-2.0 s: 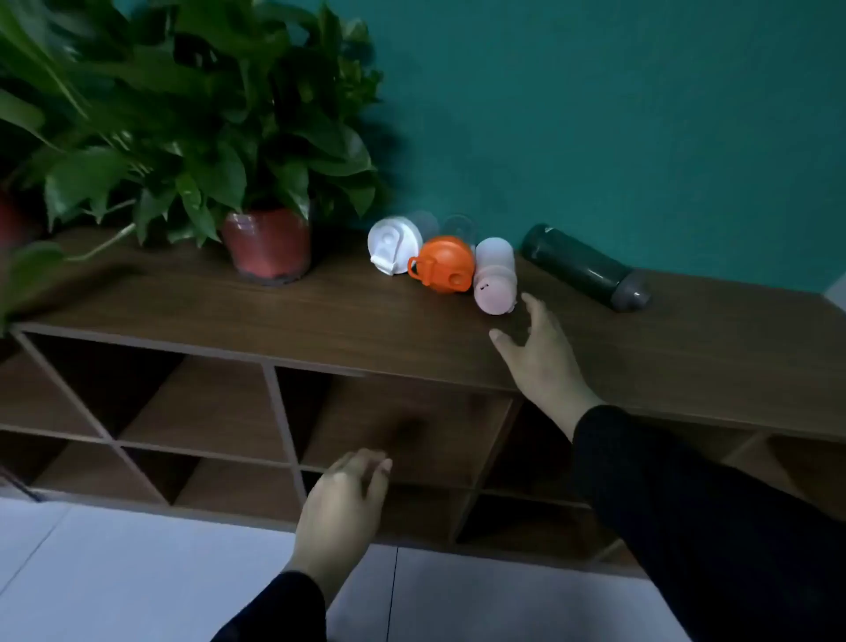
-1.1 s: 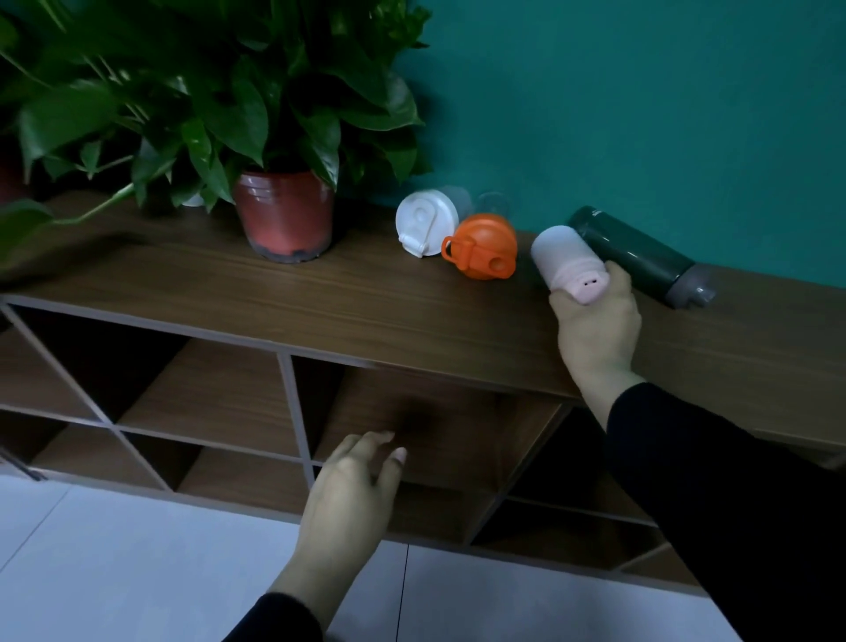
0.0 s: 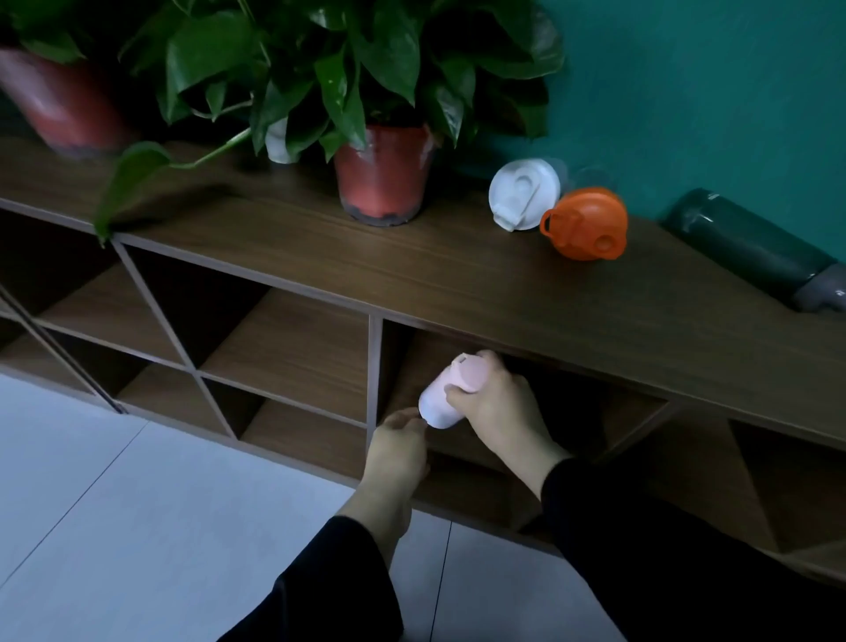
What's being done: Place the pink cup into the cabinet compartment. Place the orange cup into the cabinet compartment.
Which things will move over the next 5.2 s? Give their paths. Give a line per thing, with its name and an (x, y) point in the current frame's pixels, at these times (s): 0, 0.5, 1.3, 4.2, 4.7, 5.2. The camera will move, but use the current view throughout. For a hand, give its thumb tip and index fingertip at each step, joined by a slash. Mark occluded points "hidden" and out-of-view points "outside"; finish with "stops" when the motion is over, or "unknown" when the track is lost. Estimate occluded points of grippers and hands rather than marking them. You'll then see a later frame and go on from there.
pink cup: (451, 390) (439, 383) stops
clear cup with orange lid: (587, 218) (587, 218) (587, 218) hidden hidden (523, 403)
left hand: (423, 428)/(426, 415) (422, 407)/(423, 388) (421, 394)/(430, 379) (470, 404)/(471, 405) (469, 400)/(469, 400) (470, 397)/(468, 397)
right hand: (449, 389)/(472, 361) (428, 372)/(454, 361) (462, 430)/(477, 452) unknown

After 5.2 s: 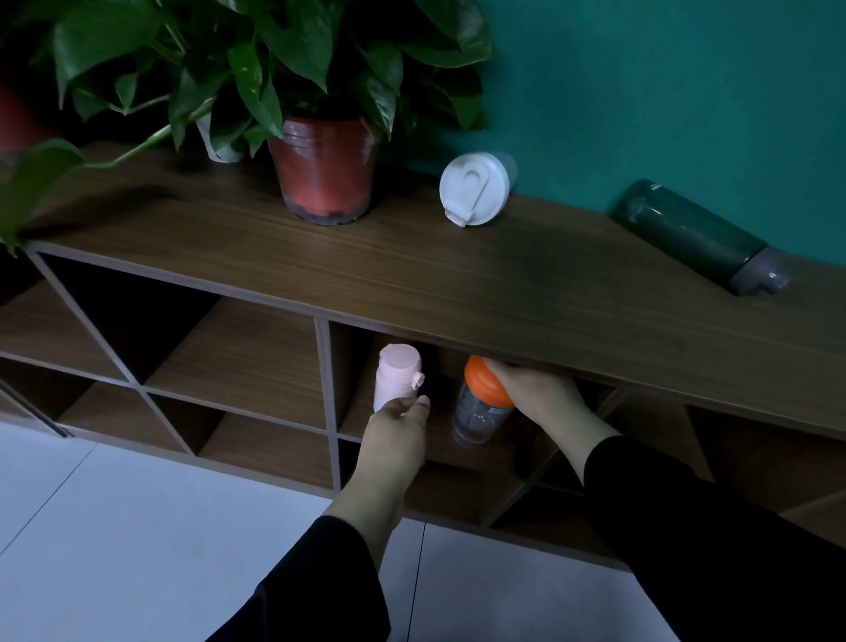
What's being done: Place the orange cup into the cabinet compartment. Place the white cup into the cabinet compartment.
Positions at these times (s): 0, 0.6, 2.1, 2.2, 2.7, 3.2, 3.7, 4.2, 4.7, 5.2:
shaker cup with white lid: (477, 187) (477, 187) (477, 187) (470, 194) (553, 217) (784, 610) (681, 489) (621, 430) (615, 424) (618, 433)
left hand: (424, 396)/(424, 396) (429, 392)/(429, 392) (423, 334)/(420, 312) (425, 332)/(421, 312) (475, 348)/(461, 293) outside/(755, 509) (701, 548)/(646, 460) (634, 456)/(607, 431) (624, 453)/(606, 426) (647, 465)/(655, 484)
right hand: (478, 355)/(487, 361) (501, 390)/(540, 360) (432, 179)/(479, 154) (446, 178)/(484, 153) (533, 210)/(586, 189) (841, 636)/(844, 557) (681, 498)/(718, 462) (620, 438)/(644, 403) (615, 427)/(637, 395) (706, 444)/(692, 464)

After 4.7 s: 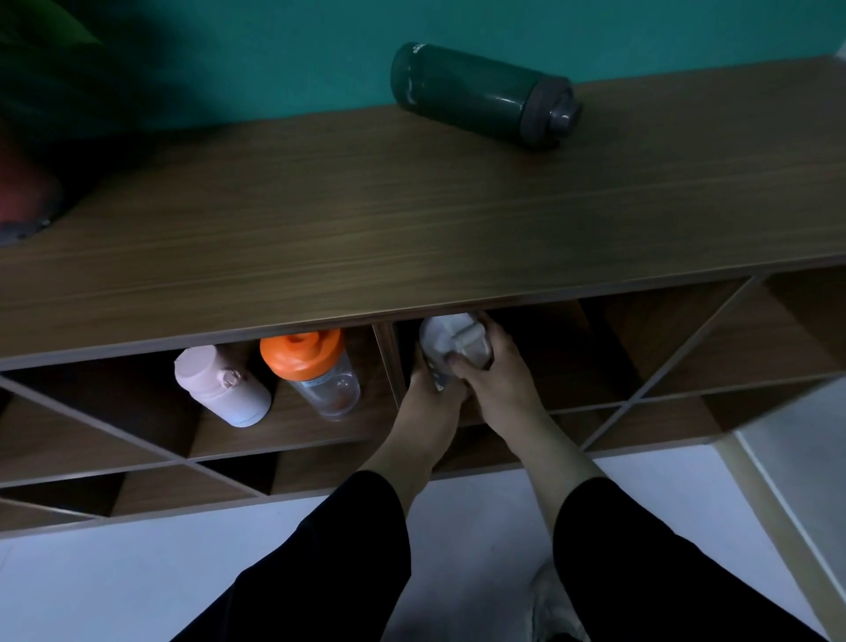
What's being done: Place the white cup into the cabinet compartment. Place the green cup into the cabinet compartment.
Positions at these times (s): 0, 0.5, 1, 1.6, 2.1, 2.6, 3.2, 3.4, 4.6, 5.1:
dark green bottle: (484, 95) (484, 95) (484, 95) (482, 94) (607, 64) (611, 391) (566, 340) (556, 336) (551, 339) (546, 331)
left hand: (463, 377)/(450, 352) (447, 396)/(460, 413) (382, 287)/(376, 287) (393, 255)/(386, 221) (327, 257)/(351, 258) (371, 518)/(377, 527) (384, 466)/(398, 465) (390, 454)/(403, 447) (554, 383)/(534, 336) (546, 361)/(523, 320)
right hand: (447, 354)/(470, 307) (525, 342)/(523, 367) (565, 136)/(602, 89) (496, 118)/(546, 80) (771, 91)/outside (645, 430)/(688, 341) (559, 317)/(601, 329) (543, 322)/(566, 298) (574, 337)/(561, 331) (548, 355)/(563, 331)

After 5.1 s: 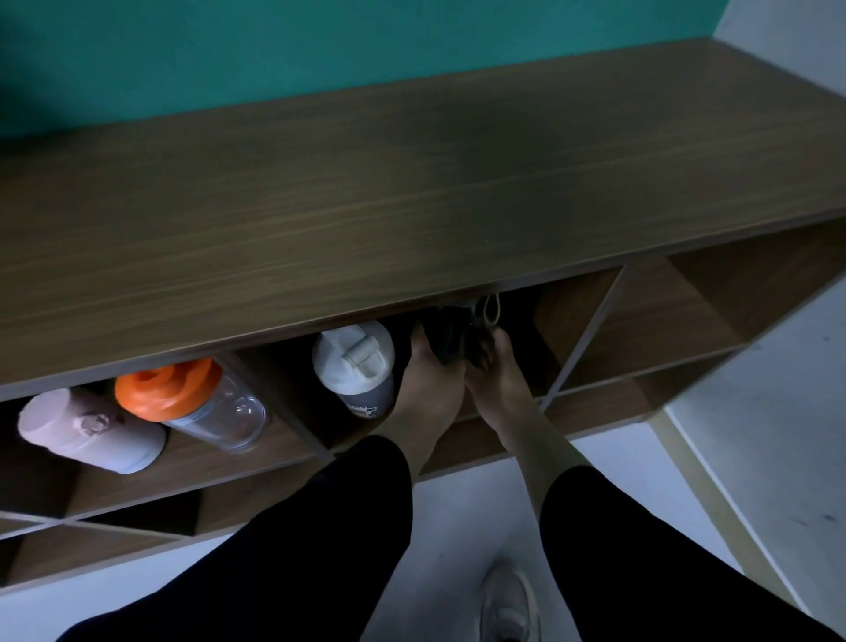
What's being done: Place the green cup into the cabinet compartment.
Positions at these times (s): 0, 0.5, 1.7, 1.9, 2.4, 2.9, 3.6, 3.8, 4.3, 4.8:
shaker cup with white lid: (357, 368) (357, 368) (357, 368) (355, 367) (371, 359) (372, 357) (352, 364) stops
dark green bottle: (456, 332) (468, 329) (485, 335) stops
left hand: (450, 366)/(429, 323) (457, 356)/(431, 318) (365, 447)/(331, 408) (366, 413)/(339, 378) (373, 399)/(356, 367) (371, 396)/(353, 367) (143, 487)/(141, 447) (158, 467)/(136, 429) (194, 433)/(181, 389) (182, 443)/(192, 401)
right hand: (457, 358)/(473, 331) (466, 346)/(489, 317) (447, 396)/(437, 390) (388, 400)/(384, 352) (395, 392)/(402, 347) (391, 398)/(403, 349) (205, 507)/(208, 472) (203, 467)/(237, 399) (205, 460)/(216, 390) (212, 455)/(247, 391)

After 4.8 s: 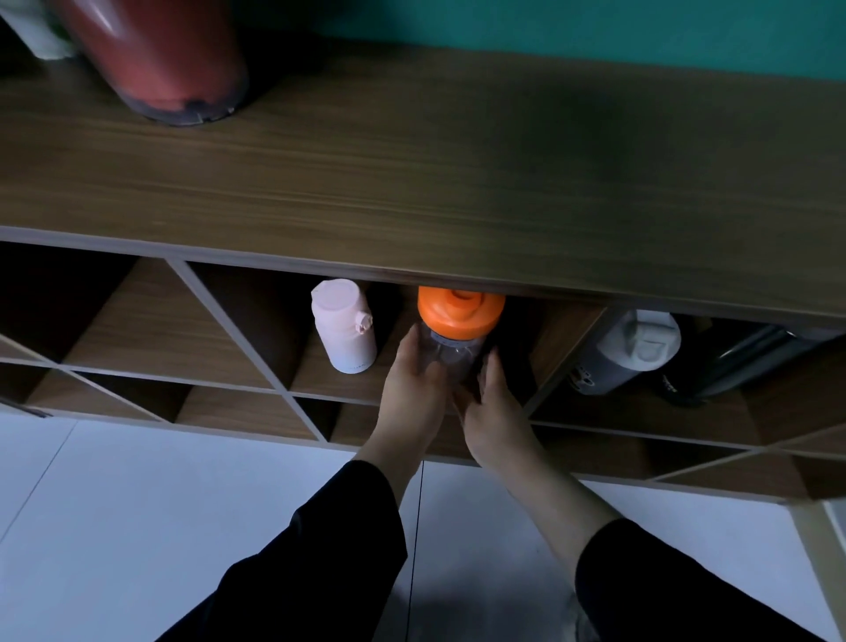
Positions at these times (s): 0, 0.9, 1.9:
left hand: (445, 368)/(447, 331) (342, 361)/(326, 322) (319, 385)/(337, 375)
right hand: (451, 387)/(484, 338) (355, 366)/(361, 327) (373, 356)/(392, 333)

